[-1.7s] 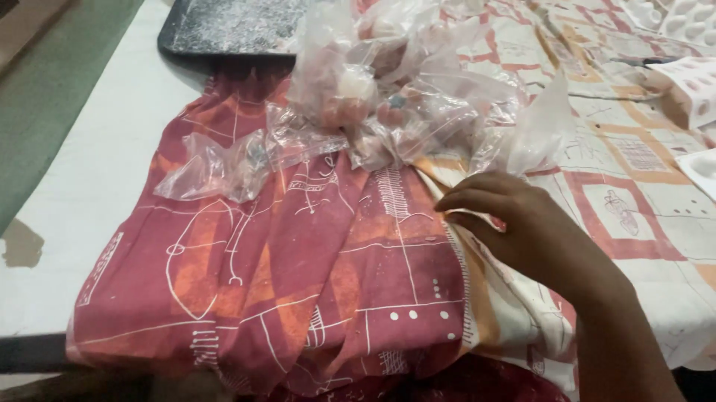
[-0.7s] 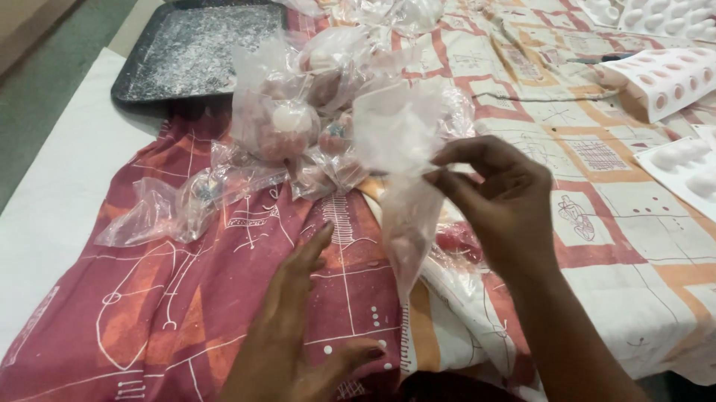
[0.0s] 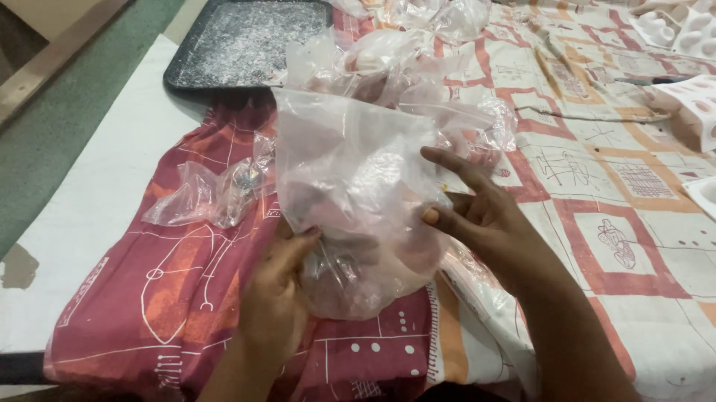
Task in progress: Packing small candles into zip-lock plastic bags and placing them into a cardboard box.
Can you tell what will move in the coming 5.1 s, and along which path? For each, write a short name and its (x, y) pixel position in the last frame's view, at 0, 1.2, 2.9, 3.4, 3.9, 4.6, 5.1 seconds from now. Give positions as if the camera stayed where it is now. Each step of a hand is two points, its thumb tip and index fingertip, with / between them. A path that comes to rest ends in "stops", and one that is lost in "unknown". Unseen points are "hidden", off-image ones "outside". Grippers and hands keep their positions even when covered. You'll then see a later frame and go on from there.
large clear zip-lock bag: (358, 201) (406, 263) (407, 264) (420, 282) (409, 282) (406, 286) (350, 267)
cream pinecone-shaped candle: hidden (409, 227) (402, 216) hidden hidden (327, 307) (369, 305)
left hand: (318, 255)/(332, 237) (343, 304)/(349, 277) (454, 352)/(434, 352) (459, 351)/(453, 322) (336, 246)/(308, 206) (307, 241)/(299, 230) (232, 179)/(227, 170)
right hand: (425, 215)/(424, 157) (528, 244)/(516, 227) unknown

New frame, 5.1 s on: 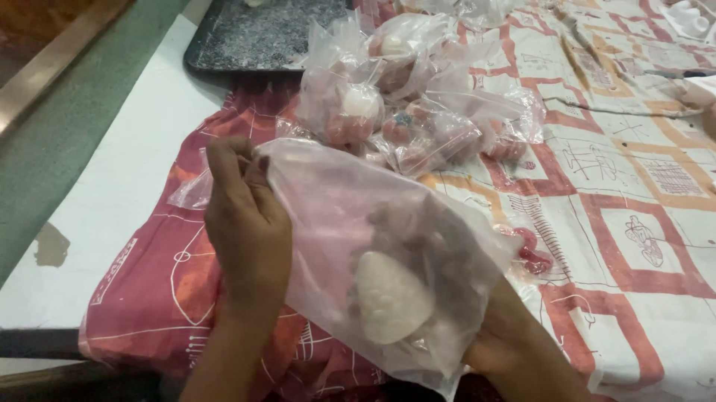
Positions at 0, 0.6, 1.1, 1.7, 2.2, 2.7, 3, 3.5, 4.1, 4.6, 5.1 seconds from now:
large clear zip-lock bag: (375, 257) (180, 182) outside (220, 152) (158, 170) stops
cream pinecone-shaped candle: (392, 296) (501, 359) (457, 290) (421, 234) stops
small pink candle: hidden (504, 256) (485, 248) (465, 238) (465, 238) (465, 238) (465, 238) (476, 230) (352, 301) (350, 294) (346, 288)
small pink candle: hidden hidden (390, 238) (385, 236) (385, 236) (385, 236) (385, 236) (385, 236) (385, 236) (385, 236) (373, 247)
small pink candle: hidden hidden (405, 213) (380, 206) stops
small clear zip-lock bag: hidden hidden hidden hidden (442, 202) (364, 277) (374, 302) (380, 314) (353, 304) (351, 294) (335, 274)
left hand: (251, 164)/(246, 154) (36, 126)/(72, 128) outside (198, 219)/(193, 200) (228, 244)/(225, 222) (346, 269)/(343, 267) (330, 276)/(322, 276) (353, 289)/(345, 282) (336, 267)/(327, 259) (333, 268)/(330, 226) (331, 312)/(319, 248)
right hand: (462, 257)/(390, 259) (538, 238)/(454, 259) (390, 250)/(388, 198) (456, 168)/(445, 161) (474, 192)/(475, 175) (382, 261)/(406, 186) (417, 296)/(422, 223) (452, 244)/(476, 192) (371, 300)/(366, 245) (399, 290)/(404, 271) (390, 252)/(382, 226)

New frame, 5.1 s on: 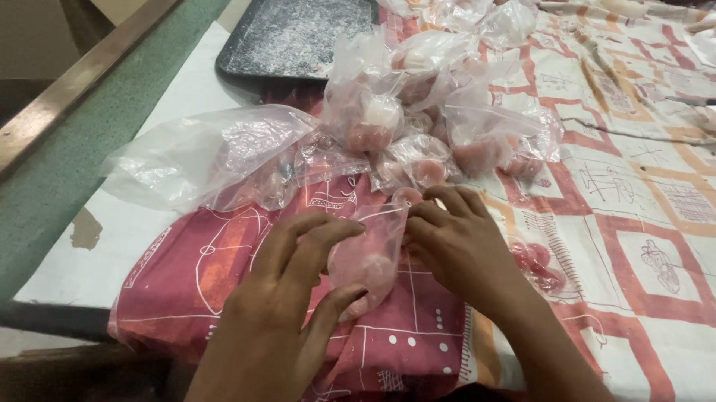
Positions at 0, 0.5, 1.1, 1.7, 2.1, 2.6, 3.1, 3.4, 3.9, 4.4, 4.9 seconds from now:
small pink candle: (400, 240) (388, 250) (376, 270) (374, 272) hidden hidden hidden hidden hidden hidden hidden
small pink candle: (406, 199) (406, 199) (406, 199) (411, 198) (381, 281) hidden hidden hidden hidden hidden hidden
small clear zip-lock bag: (367, 259) (377, 270) (376, 265) (382, 268) (382, 279) (383, 307) (387, 301) (391, 304) (411, 251) (418, 174) (412, 174)
left hand: (361, 293)/(354, 234) (368, 296)/(373, 275) (360, 317)/(366, 297) (359, 313)/(365, 298) (356, 322)/(357, 303) (340, 292)/(336, 267) (344, 296)/(340, 280) (350, 294)/(346, 277) (369, 218)/(370, 205) (430, 146)/(417, 125) (418, 148)/(408, 141)
right hand: (411, 250)/(405, 225) (401, 260)/(372, 230) (448, 200)/(417, 181) (431, 208)/(431, 165) (430, 262)/(402, 251) (446, 299)/(446, 280) (444, 284)/(448, 262) (447, 284)/(455, 266) (467, 231)/(472, 219) (444, 136)/(448, 120) (451, 151)/(447, 127)

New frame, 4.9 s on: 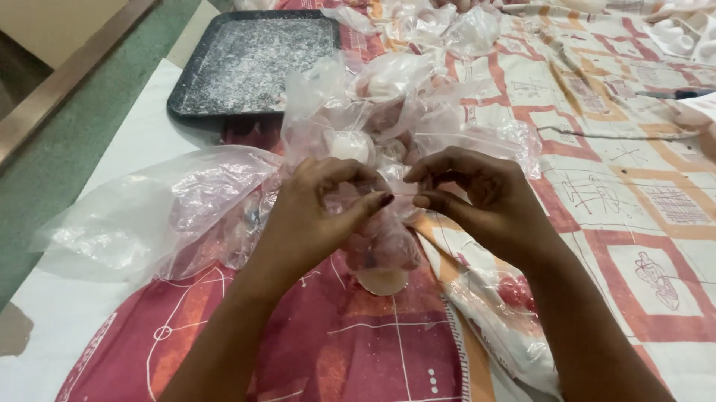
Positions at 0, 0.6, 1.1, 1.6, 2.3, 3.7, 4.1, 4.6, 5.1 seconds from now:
small clear zip-lock bag: (383, 232) (384, 225) (386, 228) (392, 232) (392, 230) (402, 224) (404, 224) (401, 222) (398, 218)
left hand: (385, 203)/(375, 193) (389, 196)/(380, 183) (391, 195)/(382, 182) (393, 195)/(384, 177) (393, 199)/(385, 186) (385, 197)/(379, 180) (391, 202)/(385, 185) (379, 188)/(368, 176) (376, 182)/(360, 175)
right hand: (423, 204)/(416, 177) (417, 194)/(418, 182) (414, 199)/(417, 184) (419, 194)/(419, 179) (410, 200)/(409, 185) (416, 198)/(418, 187) (416, 198)/(415, 185) (420, 194)/(424, 186) (424, 187)/(426, 180)

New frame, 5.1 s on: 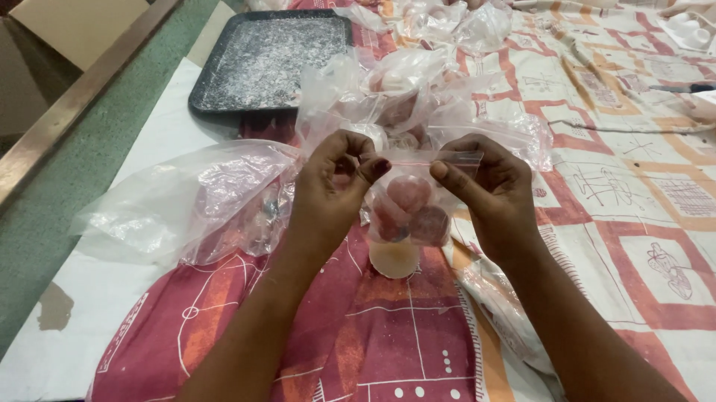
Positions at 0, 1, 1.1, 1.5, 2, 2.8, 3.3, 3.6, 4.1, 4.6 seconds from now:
small clear zip-lock bag: (412, 202) outside outside outside outside hidden hidden hidden hidden hidden
small zip-lock bag with red candles: (494, 298) (494, 298) (494, 298) (494, 298) (494, 298) (494, 298) (494, 298) (494, 298) (494, 298) (454, 278)
left hand: (390, 167)/(374, 161) outside outside outside outside unknown
right hand: (437, 171)/(439, 165) (244, 365)/(176, 378) outside outside outside outside/(185, 397) (408, 299)/(372, 267) (523, 283)/(502, 248) (490, 358)/(487, 299) (508, 254)/(491, 244)

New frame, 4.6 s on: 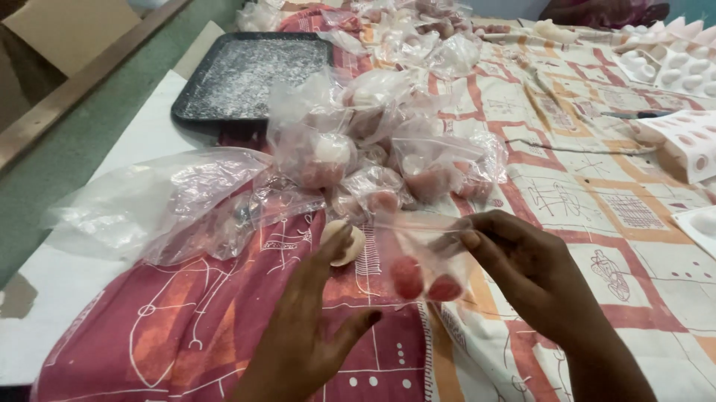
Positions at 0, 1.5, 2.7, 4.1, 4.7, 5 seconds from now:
cream pinecone-shaped candle: (342, 241) (342, 241) hidden (358, 233) (357, 249) (358, 256)
small zip-lock bag with red candles: (425, 262) (391, 223) (360, 259) (338, 259) (339, 260) (346, 254)
left hand: (378, 309)/(349, 236) (372, 205)/(371, 184) (356, 230)/(361, 210) (345, 208)/(346, 192) (351, 215)/(348, 200) (353, 213)/(349, 200)
right hand: (473, 240)/(460, 233) (406, 198)/(409, 188) (386, 208)/(375, 194) (370, 267)/(363, 232) (359, 244)/(356, 234) (362, 253)/(359, 237)

